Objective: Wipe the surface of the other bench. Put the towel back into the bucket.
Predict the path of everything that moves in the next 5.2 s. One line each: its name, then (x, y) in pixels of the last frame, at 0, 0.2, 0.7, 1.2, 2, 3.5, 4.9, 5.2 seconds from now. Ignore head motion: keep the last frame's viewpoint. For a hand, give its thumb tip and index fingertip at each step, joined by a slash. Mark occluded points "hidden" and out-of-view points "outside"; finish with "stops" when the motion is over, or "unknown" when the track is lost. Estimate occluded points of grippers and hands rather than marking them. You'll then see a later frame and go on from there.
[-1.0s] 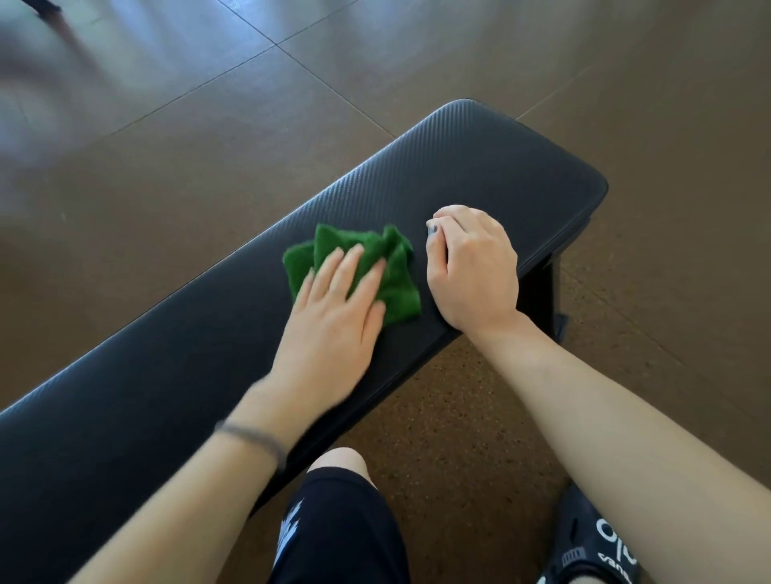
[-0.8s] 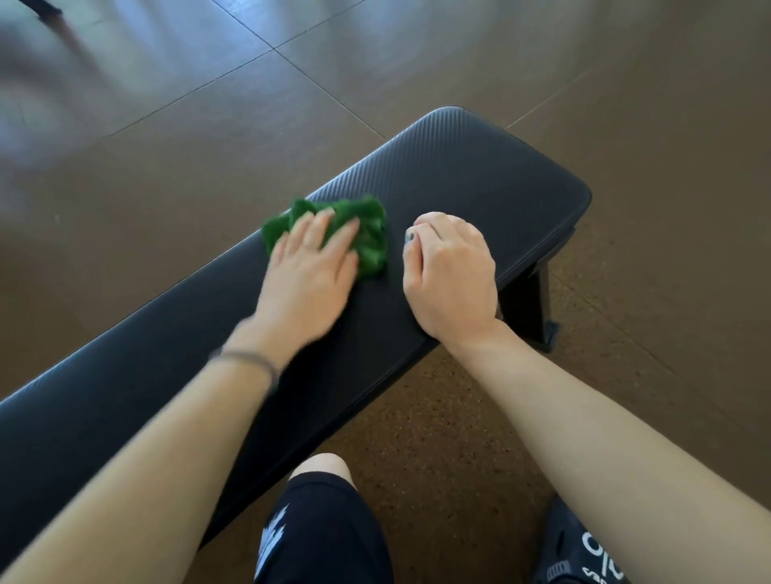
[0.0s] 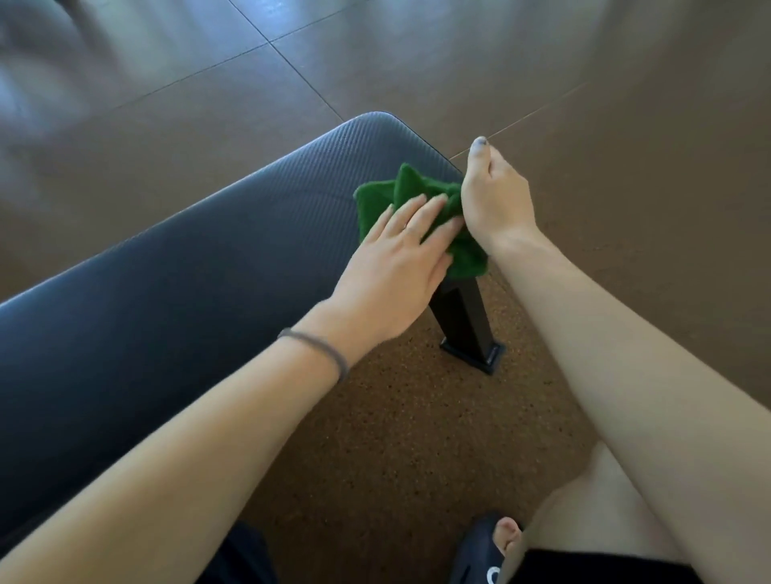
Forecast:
green towel: (419, 218) (329, 294) (431, 159) (313, 148) hidden hidden hidden hidden
left hand: (442, 259)/(453, 217) (323, 349)/(354, 293) (450, 177)/(449, 167) (327, 157)/(319, 137) unknown
right hand: (481, 142)/(466, 150) (477, 176)/(459, 174) (497, 131)/(490, 128) (394, 182)/(411, 150) unknown

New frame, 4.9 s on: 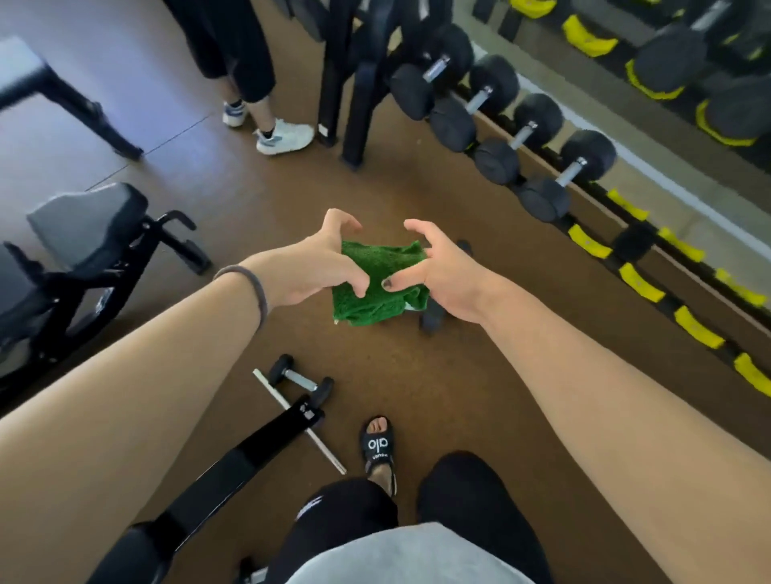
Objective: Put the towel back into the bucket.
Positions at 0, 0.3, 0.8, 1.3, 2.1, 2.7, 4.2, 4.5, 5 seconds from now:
green towel: (378, 283) (299, 213) (243, 109) (118, 27) outside outside outside outside outside
left hand: (359, 292)/(362, 232) (289, 233)/(285, 187) (230, 115)/(227, 97) (99, 20)/(95, 28) outside outside outside outside outside
right hand: (378, 289)/(391, 223) (311, 221)/(305, 193) (250, 103)/(242, 98) (121, 18)/(128, 26) outside outside outside outside outside

